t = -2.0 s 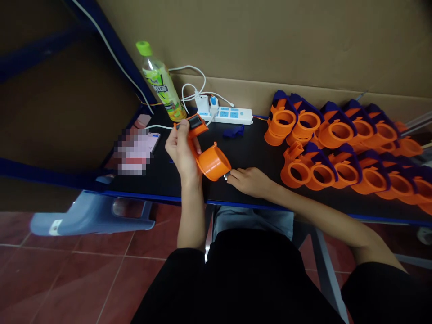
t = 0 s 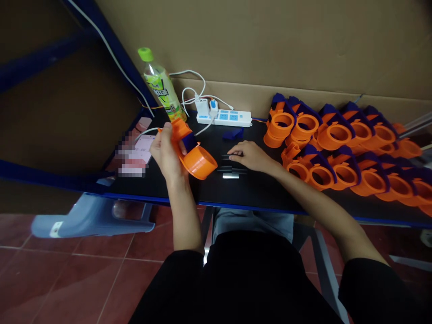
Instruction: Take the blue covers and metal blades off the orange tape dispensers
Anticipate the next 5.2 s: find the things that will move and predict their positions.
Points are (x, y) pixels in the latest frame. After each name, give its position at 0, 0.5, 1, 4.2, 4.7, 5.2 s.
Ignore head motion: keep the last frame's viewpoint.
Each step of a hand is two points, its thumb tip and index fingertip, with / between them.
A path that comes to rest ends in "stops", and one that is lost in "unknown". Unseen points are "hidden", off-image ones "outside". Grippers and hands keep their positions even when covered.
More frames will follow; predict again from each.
orange tape dispenser: (193, 153) (197, 154) (199, 154) (415, 137) stops
orange tape dispenser: hidden hidden hidden (397, 88) (239, 154) (234, 164)
blue plastic cover: hidden hidden hidden (414, 66) (236, 134) (230, 134)
small blue side piece: hidden hidden hidden (418, 48) (213, 129) (219, 132)
small black roller: (229, 156) (228, 164) (228, 164) (233, 168) hidden hidden
left hand: (164, 119)/(175, 136) (174, 122)/(181, 136) (177, 121)/(185, 134) (226, 134)/(231, 134) (230, 128)/(229, 128) (226, 127)/(224, 134)
right hand: (230, 157)/(227, 155) (226, 161)/(223, 163) (226, 160)/(223, 163) (394, 100)/(395, 94) (239, 148)/(241, 139) (229, 143)/(235, 145)

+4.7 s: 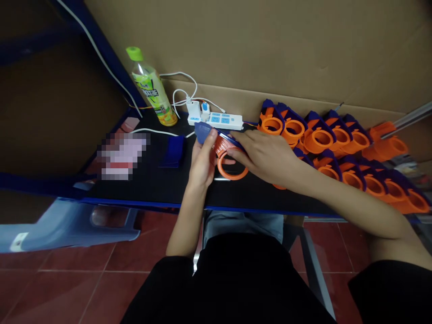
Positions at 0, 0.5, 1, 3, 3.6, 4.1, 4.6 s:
orange tape dispenser: (229, 157) (224, 166) (224, 168) (212, 156) (223, 164) (224, 169) (225, 168)
blue plastic cover: (226, 137) (220, 137) (222, 136) (170, 150) stops
small blue side piece: (203, 131) (209, 135) (210, 134) (190, 123) (217, 132) (230, 130) (230, 134)
thin metal blade: hidden hidden hidden hidden (202, 130) (210, 132) (219, 134)
small black roller: hidden hidden hidden hidden hidden (219, 137) (203, 133)
left hand: (220, 131)/(220, 131) (216, 130)/(215, 137) (218, 130)/(216, 137) (174, 119)/(201, 128) (210, 125)/(210, 139) (215, 126)/(215, 140) (227, 140)/(218, 144)
right hand: (229, 151)/(231, 142) (220, 146)/(226, 148) (222, 145)/(230, 145) (200, 107)/(196, 106) (218, 139)/(215, 127) (233, 126)/(236, 125) (217, 125)/(214, 129)

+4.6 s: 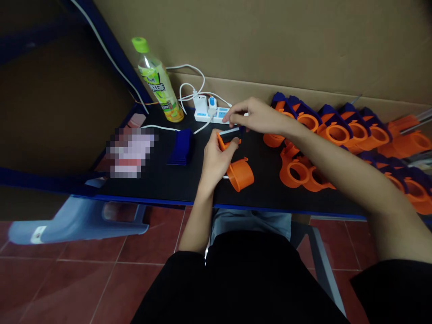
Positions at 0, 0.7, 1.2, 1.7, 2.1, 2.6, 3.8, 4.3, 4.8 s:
orange tape dispenser: (236, 167) (200, 160) (199, 159) (200, 158) (200, 158) (200, 158) (199, 158) (215, 162) (205, 160)
small blue side piece: (240, 131) (242, 142) stops
thin metal blade: (229, 131) (238, 165) (229, 173) (230, 176) stops
small black roller: (214, 129) (189, 123) (186, 124) (186, 124) (186, 124) (186, 123) (184, 123) (211, 129) (236, 145)
left hand: (238, 137)/(229, 141) (180, 118)/(189, 133) (175, 116)/(189, 128) unknown
right hand: (228, 121)/(223, 125) (241, 165)/(243, 166) (229, 178)/(233, 179) (227, 169)/(228, 167) (223, 162)/(219, 159) (225, 180)/(228, 180) (222, 164)/(217, 163) (230, 137)/(221, 126) (241, 147)/(238, 143)

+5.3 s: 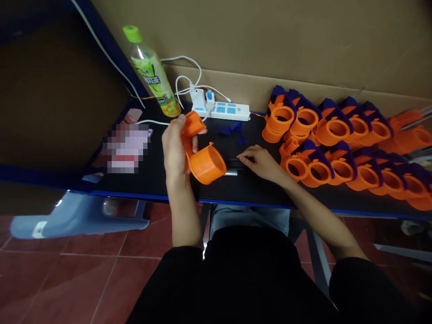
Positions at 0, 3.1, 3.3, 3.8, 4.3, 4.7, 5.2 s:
orange tape dispenser: (377, 130) (389, 103) (322, 130) (244, 161) (243, 161) (220, 147) (217, 154)
blue plastic cover: hidden (404, 75) (322, 97) (240, 126) (239, 126) (245, 105) (180, 135)
small blue side piece: hidden (409, 59) (314, 83) (229, 123) (209, 119) (189, 115) (196, 119)
left hand: (182, 113)/(191, 124) (238, 125)/(241, 133) (250, 132)/(253, 131) (236, 121)/(230, 134) unknown
right hand: (239, 158)/(235, 160) (410, 86)/(412, 68) (334, 104)/(328, 90) (254, 134)/(250, 137) (252, 129)/(253, 133) (240, 85)/(240, 89) (187, 112)/(183, 105)

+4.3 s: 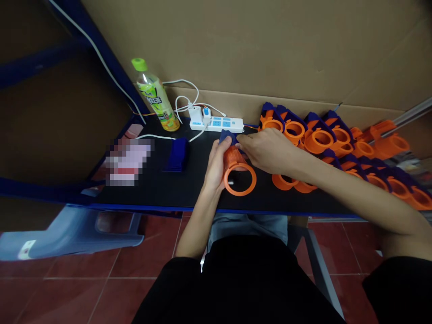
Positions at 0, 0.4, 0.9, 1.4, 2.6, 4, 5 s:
orange tape dispenser: (238, 169) (216, 158) (216, 164) (211, 160) (209, 167) (198, 168) (197, 170)
blue plastic cover: (233, 139) (238, 120) (179, 147) stops
small blue side piece: (206, 134) (188, 131) (193, 134) (183, 132) (228, 125) (228, 142) (228, 142)
thin metal blade: hidden hidden hidden hidden (197, 130) (235, 172) (222, 182)
right hand: (245, 141)/(246, 144) (233, 103)/(234, 105) (186, 127)/(182, 120) (190, 123)/(186, 120) (232, 129)/(228, 128) (242, 171)/(243, 173) (228, 185)/(230, 186)

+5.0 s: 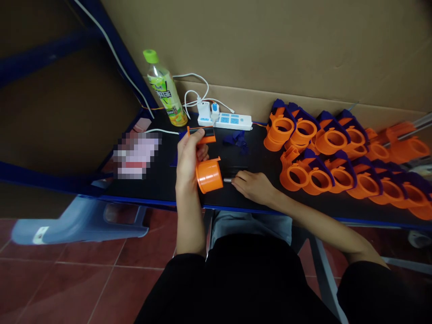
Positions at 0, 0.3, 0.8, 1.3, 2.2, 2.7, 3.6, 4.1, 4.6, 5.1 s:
orange tape dispenser: (206, 167) (207, 168) (208, 168) (197, 156) (361, 120) (396, 140) stops
orange tape dispenser: (377, 150) (377, 150) (377, 150) (377, 150) hidden hidden hidden hidden (384, 135) (301, 155)
small black roller: (209, 132) (213, 135) (229, 139) (230, 165) (240, 167) (240, 167) (240, 167) (240, 167) (240, 167) hidden
left hand: (205, 128)/(200, 143) (210, 130)/(203, 145) (214, 127)/(207, 144) (170, 121)/(184, 136) (219, 127)/(228, 123) (232, 134)/(235, 135) (234, 133)/(239, 140) (235, 135)/(240, 141) (235, 136)/(241, 141) (261, 153)/(261, 139)
right hand: (235, 183)/(236, 184) (236, 174)/(234, 174) (229, 144)/(227, 136) (228, 161)/(225, 160) (320, 148)/(335, 113) (387, 144)/(408, 138) (381, 139)/(400, 130) (361, 146)/(360, 139) (397, 128)/(400, 118) (307, 148)/(299, 130)

